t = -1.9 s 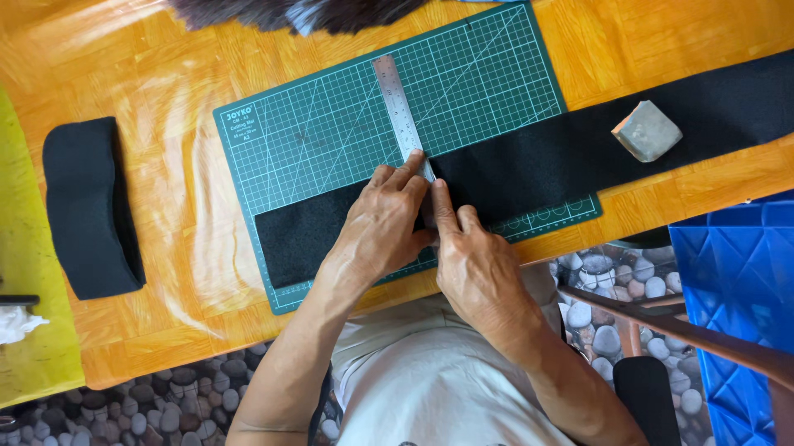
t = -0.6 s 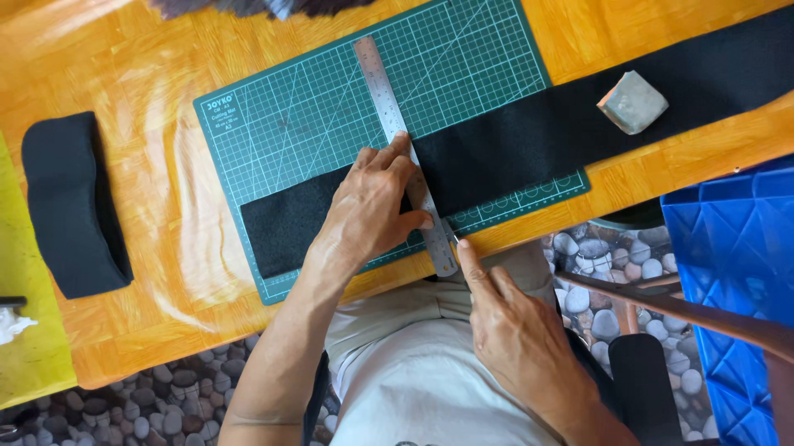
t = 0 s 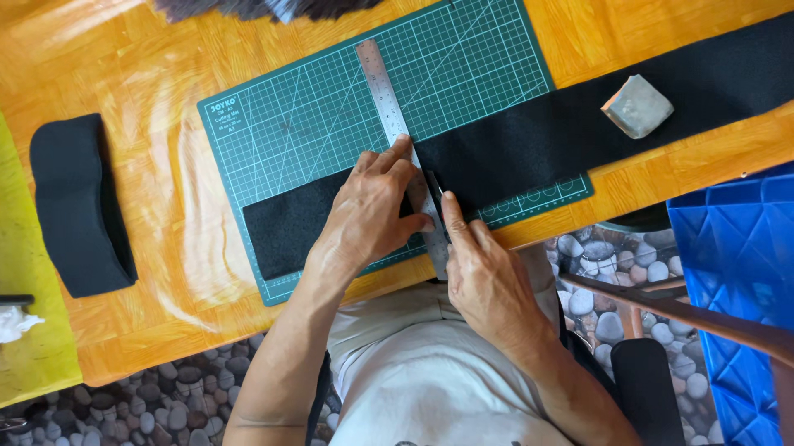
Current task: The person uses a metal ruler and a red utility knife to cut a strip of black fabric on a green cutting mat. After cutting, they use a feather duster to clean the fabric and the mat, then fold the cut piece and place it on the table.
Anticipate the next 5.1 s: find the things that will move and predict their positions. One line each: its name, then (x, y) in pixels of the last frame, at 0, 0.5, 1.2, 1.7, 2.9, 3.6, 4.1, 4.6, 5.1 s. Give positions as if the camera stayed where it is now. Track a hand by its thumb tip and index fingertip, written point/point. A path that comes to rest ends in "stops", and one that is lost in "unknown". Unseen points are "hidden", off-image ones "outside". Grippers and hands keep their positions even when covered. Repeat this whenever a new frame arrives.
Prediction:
red utility knife: (438, 198) (437, 202) (450, 238) (471, 222) (480, 257) (455, 218) (440, 209) (437, 208) (443, 224)
left hand: (426, 231)/(411, 178) (428, 229)/(410, 181) (427, 231)/(408, 182) (425, 231)/(409, 188) (424, 232)/(410, 191) stops
right hand: (455, 250)/(443, 193) (459, 262)/(438, 203) (465, 303)/(454, 241) (473, 272)/(482, 213) (497, 298)/(488, 251) (471, 254)/(458, 207) (456, 249)/(444, 203) (456, 266)/(444, 208) (465, 286)/(449, 222)

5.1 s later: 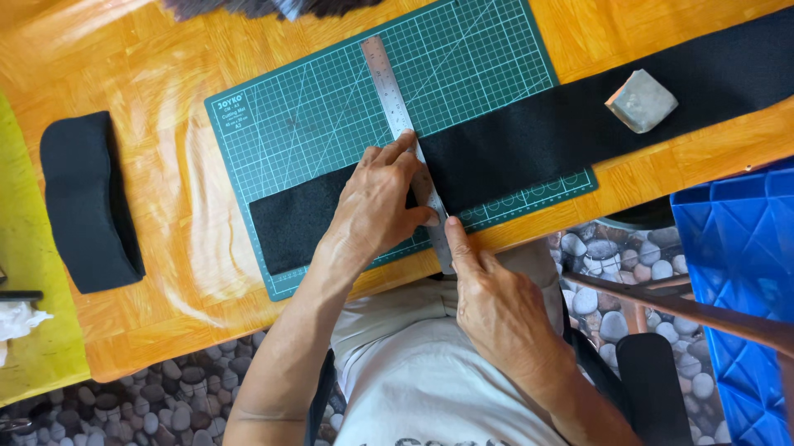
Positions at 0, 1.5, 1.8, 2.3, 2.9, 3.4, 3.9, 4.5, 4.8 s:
red utility knife: (448, 218) (460, 171) (482, 107) (479, 105) (452, 122) (449, 124) (481, 26) outside outside
left hand: (428, 222)/(420, 190) (435, 227)/(417, 175) (435, 225)/(416, 175) (438, 225)/(419, 175) (434, 221)/(417, 172) (431, 223)/(417, 174) (434, 224)/(415, 175) (428, 225)/(414, 185) (428, 225)/(416, 184)
right hand: (470, 280)/(454, 217) (454, 207)/(455, 145) (486, 152)/(497, 84) (479, 148)/(494, 81) (457, 162)/(457, 106) (456, 162)/(455, 103) (458, 39)/(468, 15) outside (422, 4)/outside

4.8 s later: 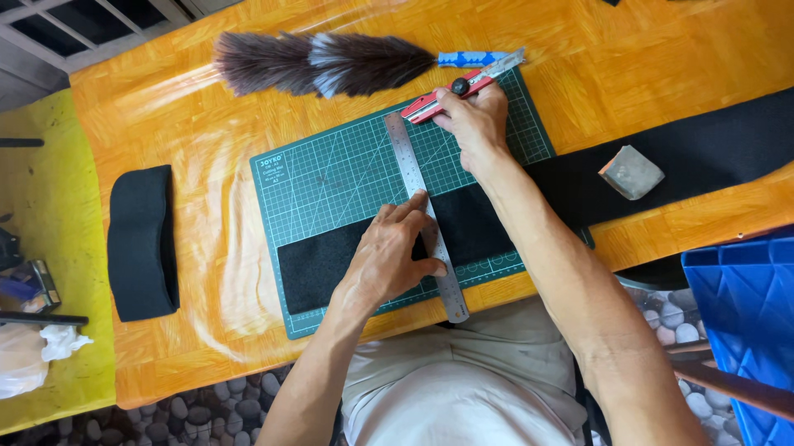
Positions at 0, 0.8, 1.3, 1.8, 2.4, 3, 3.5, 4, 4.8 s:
red utility knife: (462, 88) (484, 87) (444, 224) (439, 220) (439, 222) (435, 216) (441, 232) (447, 246) (455, 272)
right hand: (437, 91)/(454, 84) (471, 90)/(483, 74) (453, 251)/(445, 200) (452, 266)/(445, 212) (451, 265)/(443, 212) (449, 276)/(438, 218) (458, 293)/(446, 232) (465, 307)/(448, 246) (475, 338)/(462, 275)

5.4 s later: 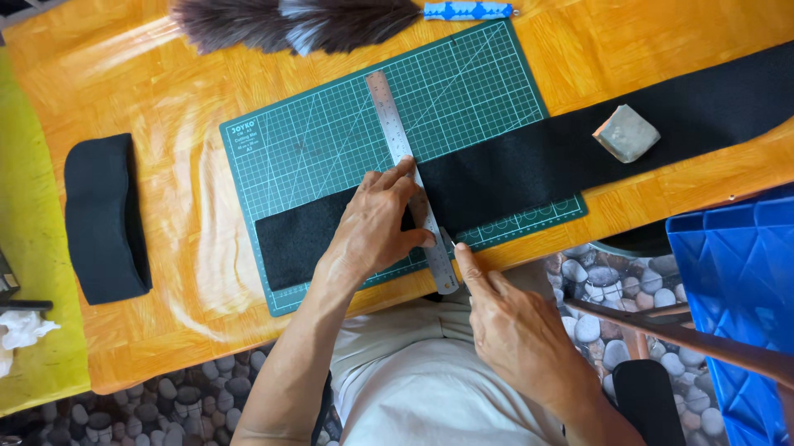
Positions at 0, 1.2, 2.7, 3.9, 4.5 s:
red utility knife: (452, 244) (423, 178) (436, 215) (432, 195) (425, 186)
left hand: (427, 247)/(417, 214) (422, 242)/(414, 198) stops
right hand: (477, 307)/(460, 243) (438, 240)/(426, 178) (457, 280)/(441, 217) (443, 228)/(436, 170) (441, 232)/(430, 176)

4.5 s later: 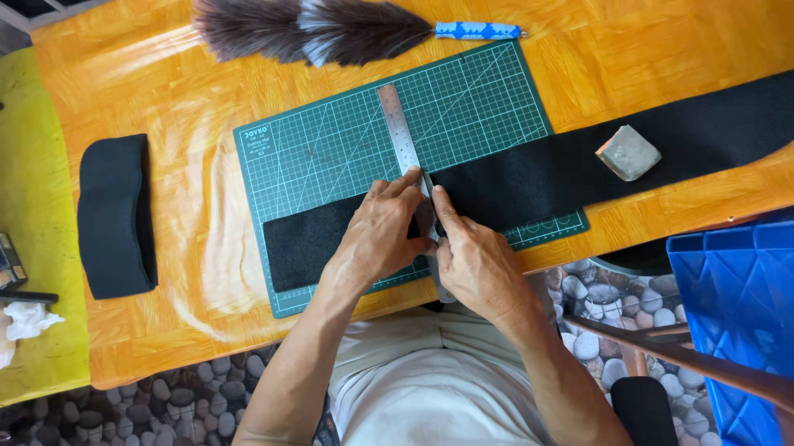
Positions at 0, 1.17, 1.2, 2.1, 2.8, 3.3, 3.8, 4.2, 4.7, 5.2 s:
red utility knife: (432, 196) (454, 236) (457, 221) (433, 202) (429, 193) (431, 201) (437, 215) (442, 232) (452, 254) (473, 226)
left hand: (428, 250)/(420, 208) (431, 256)/(421, 226) (431, 256)/(421, 225) (430, 252)/(418, 209) (428, 251)/(421, 207) (426, 250)/(418, 208) (431, 251)/(419, 208) (434, 254)/(422, 213) (430, 257)/(421, 230) (435, 259)/(420, 207)
right hand: (445, 241)/(437, 186) (472, 288)/(460, 224) (473, 280)/(463, 215) (448, 244)/(436, 185) (447, 251)/(433, 193) (447, 262)/(435, 202) (455, 278)/(443, 217) (461, 296)/(447, 233) (477, 315)/(462, 251) (492, 277)/(476, 220)

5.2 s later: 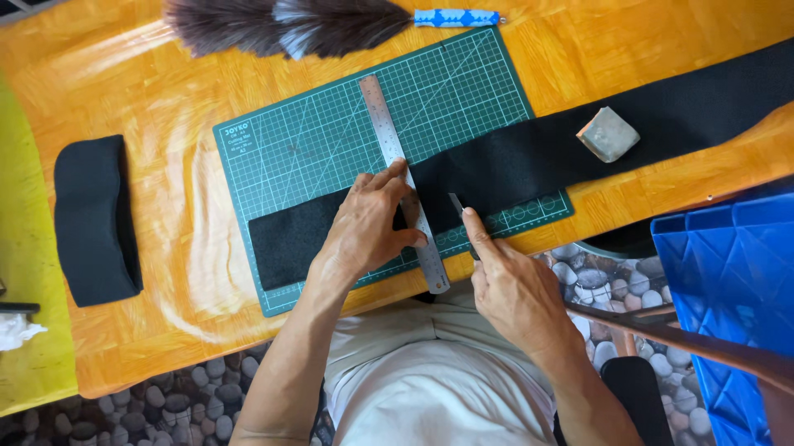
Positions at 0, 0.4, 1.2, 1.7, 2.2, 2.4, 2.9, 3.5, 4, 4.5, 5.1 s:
red utility knife: (462, 214) (470, 226) (536, 141) (440, 183) (423, 193) (419, 190) (421, 188) (413, 178) (421, 193) (455, 162) (433, 187)
left hand: (425, 249)/(408, 198) (423, 245)/(408, 199) (426, 247)/(409, 197) (424, 245)/(408, 197) (422, 245)/(407, 198) (419, 242)/(407, 198) (418, 243)/(406, 199) (412, 239)/(404, 201) (414, 239)/(406, 207) (422, 245)/(408, 206) (422, 243)/(408, 201)
right hand: (482, 264)/(464, 209) (488, 270)/(467, 209) (537, 174)/(542, 121) (446, 224)/(437, 166) (433, 226)/(427, 172) (432, 229)/(422, 174) (430, 221)/(427, 169) (432, 235)/(419, 176) (439, 254)/(428, 194) (463, 195)/(463, 150) (446, 224)/(437, 171)

